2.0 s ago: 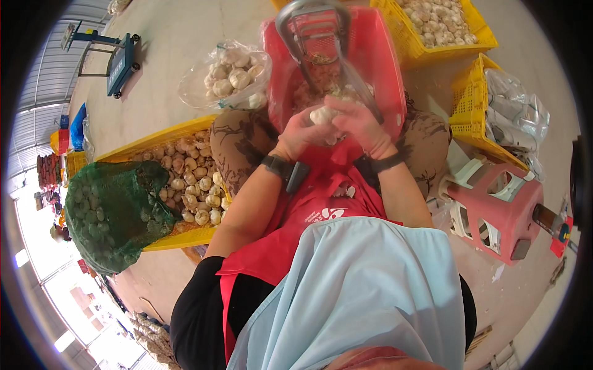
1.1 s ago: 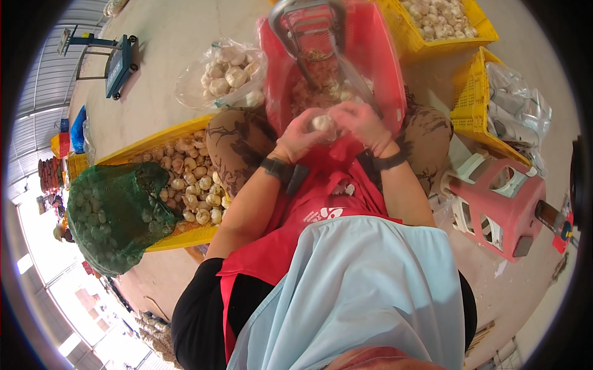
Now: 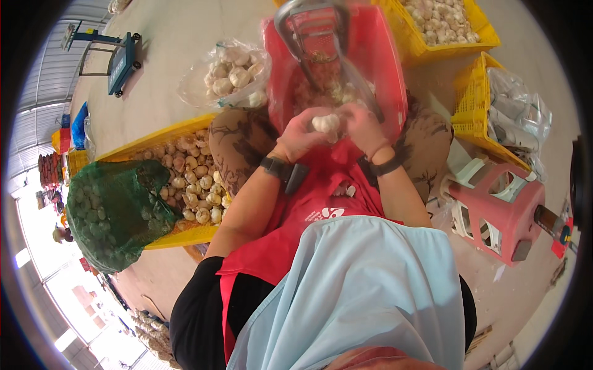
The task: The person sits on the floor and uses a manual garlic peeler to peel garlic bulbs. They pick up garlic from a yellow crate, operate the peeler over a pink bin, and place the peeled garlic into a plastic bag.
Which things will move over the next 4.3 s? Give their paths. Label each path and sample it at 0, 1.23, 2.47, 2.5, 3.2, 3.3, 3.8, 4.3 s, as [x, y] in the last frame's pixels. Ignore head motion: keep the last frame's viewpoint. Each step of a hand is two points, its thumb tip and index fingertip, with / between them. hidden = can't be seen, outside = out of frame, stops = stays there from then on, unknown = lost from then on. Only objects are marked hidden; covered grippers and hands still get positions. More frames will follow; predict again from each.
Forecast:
white garlic bulb: [325, 123] [323, 128] [329, 130] [329, 128] [311, 108] [319, 105] [318, 123] [225, 60]
left hand: [331, 138]/[332, 115] [329, 136]/[331, 118] [326, 136]/[331, 118] [327, 136]/[332, 117] [292, 95]/[314, 106] [301, 94]/[326, 106] [307, 121]/[321, 113] [233, 65]/[224, 59]
right hand: [342, 115]/[339, 110] [336, 123]/[333, 118] [332, 128]/[325, 121] [332, 124]/[325, 119] [344, 113]/[342, 104] [346, 115]/[347, 98] [333, 129]/[328, 114] [355, 117]/[353, 112]

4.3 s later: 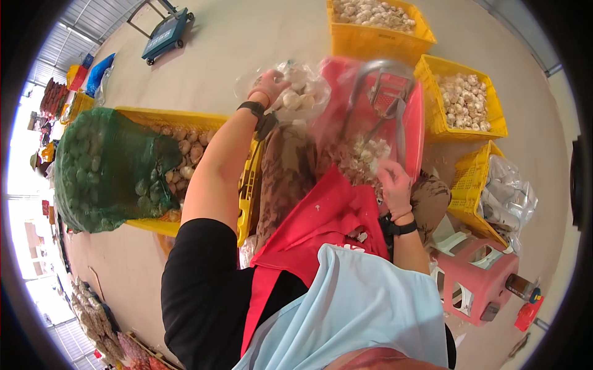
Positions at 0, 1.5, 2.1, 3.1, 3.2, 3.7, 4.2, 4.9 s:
white garlic bulb: hidden [239, 168] [328, 156] hidden hidden hidden hidden hidden
garlic bulb with stem: hidden hidden hidden hidden hidden [254, 166] [338, 157] [366, 142]
left hand: [287, 86]/[280, 77] [238, 165]/[241, 155] [321, 143]/[334, 141] [236, 186]/[229, 176] [237, 183]/[230, 175] [251, 184]/[247, 151] [321, 154]/[330, 152] [359, 143]/[368, 135]
right hand: [381, 170]/[380, 166] [343, 174]/[340, 166] [334, 172]/[338, 144] [497, 129]/[498, 122] [496, 126]/[499, 118] [356, 182]/[358, 160] [351, 160]/[344, 152] [394, 161]/[402, 144]

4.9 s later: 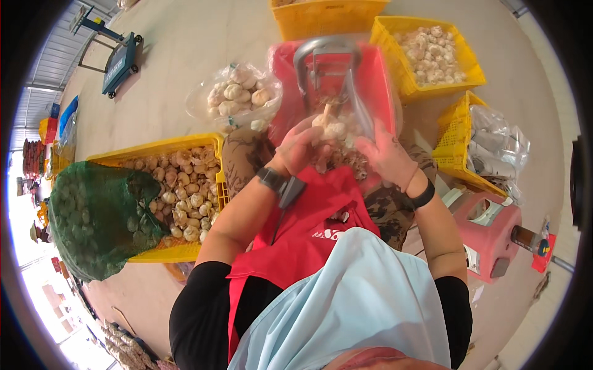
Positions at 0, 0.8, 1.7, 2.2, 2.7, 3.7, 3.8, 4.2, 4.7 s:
garlic bulb with stem: [328, 127] [320, 140] [320, 158] [318, 154] [323, 147] [331, 121] stops
left hand: [320, 130]/[330, 118] [312, 139]/[322, 132] [309, 139]/[314, 141] [313, 147]/[315, 143] [313, 149]/[321, 140] [328, 128]/[334, 107] [328, 125]/[334, 105] [323, 117]/[336, 108] [324, 114]/[336, 111]
right hand: [359, 142]/[366, 121] [329, 153]/[326, 139] [331, 137]/[323, 137] [329, 138]/[327, 139] [326, 161]/[326, 140] [359, 145]/[364, 126] [358, 146]/[364, 124] [358, 152]/[365, 127] [356, 154]/[366, 138]

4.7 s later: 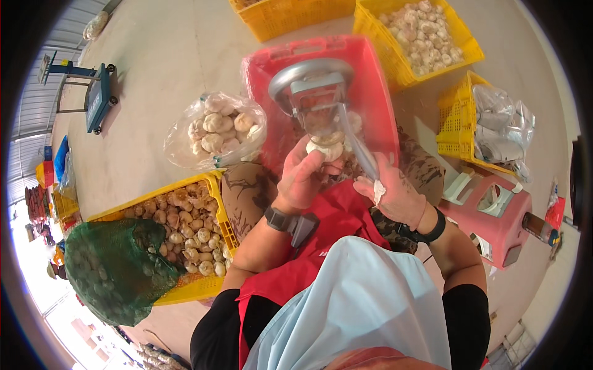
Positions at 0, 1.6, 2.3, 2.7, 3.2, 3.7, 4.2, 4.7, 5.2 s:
garlic bulb with stem: [325, 147] [258, 152] hidden hidden hidden hidden hidden hidden hidden
garlic bulb with stem: hidden hidden hidden [184, 192] [259, 196] [316, 186] [308, 178] [322, 146] [323, 145]
left hand: [315, 150]/[329, 135] [270, 160]/[261, 139] [197, 201]/[186, 188] [189, 195]/[176, 186] [234, 187]/[261, 185] [327, 207]/[315, 166] [323, 201]/[307, 158] [333, 165]/[322, 125] [327, 156]/[336, 137]
right hand: [357, 186]/[366, 161] [337, 192]/[338, 175] [343, 195]/[341, 181] [331, 206]/[328, 194] [274, 210]/[263, 184] [323, 207]/[326, 177] [357, 164]/[370, 141] [355, 177]/[359, 144] [358, 183]/[365, 155]

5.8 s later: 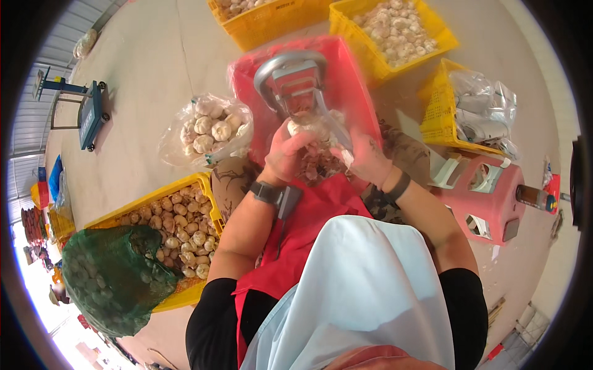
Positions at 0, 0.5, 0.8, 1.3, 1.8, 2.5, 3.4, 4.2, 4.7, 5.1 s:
garlic bulb with stem: [306, 129] [299, 152] [309, 170] [309, 171] [309, 174] [315, 180] [305, 161] [303, 163] [313, 170] [305, 147]
left hand: [310, 132]/[315, 120] [310, 163]/[301, 129] [286, 150]/[314, 154] [307, 182]/[316, 158] [297, 160]/[308, 159] [322, 183]/[315, 159] [290, 157]/[305, 154] [282, 154]/[314, 165] [311, 169]/[321, 164] [282, 134]/[312, 141]
right hand: [334, 149]/[340, 129] [324, 146]/[331, 117] [312, 154]/[310, 149] [332, 158]/[326, 143] [309, 155]/[299, 147] [312, 176]/[307, 159] [321, 169]/[312, 149] [324, 158]/[320, 146] [317, 155]/[318, 152] [338, 143]/[343, 120]

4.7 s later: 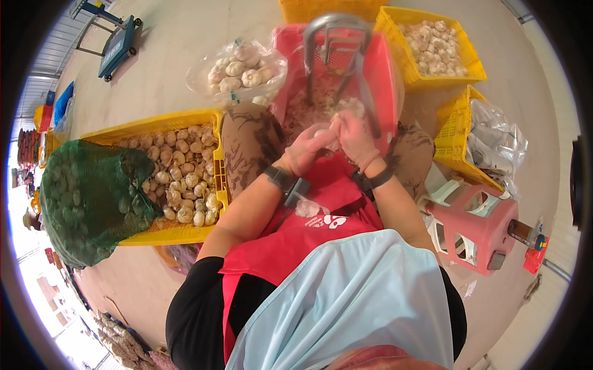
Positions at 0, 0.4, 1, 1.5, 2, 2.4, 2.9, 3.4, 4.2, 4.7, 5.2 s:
garlic bulb with stem: [329, 136] [329, 111] [326, 110] [326, 119] [237, 69] hidden hidden hidden hidden hidden hidden
garlic bulb with stem: hidden hidden hidden hidden hidden hidden hidden hidden [193, 176] [277, 125] [312, 102]
left hand: [329, 132]/[338, 132] [312, 91]/[336, 108] [324, 106]/[324, 89] [332, 131]/[327, 114] [243, 71]/[233, 65] [222, 82]/[215, 73] [175, 119]/[176, 116] [198, 158]/[188, 140] [186, 176]/[196, 168] [265, 125]/[276, 110] [294, 94]/[318, 100]
right hand: [337, 123]/[338, 121] [361, 114]/[370, 96] [346, 115]/[367, 88] [347, 110]/[329, 101] [352, 121]/[342, 115] [346, 131]/[337, 128] [346, 134]/[340, 133] [337, 148]/[332, 146] [329, 148]/[323, 144] [290, 134]/[287, 113] [361, 116]/[371, 94]

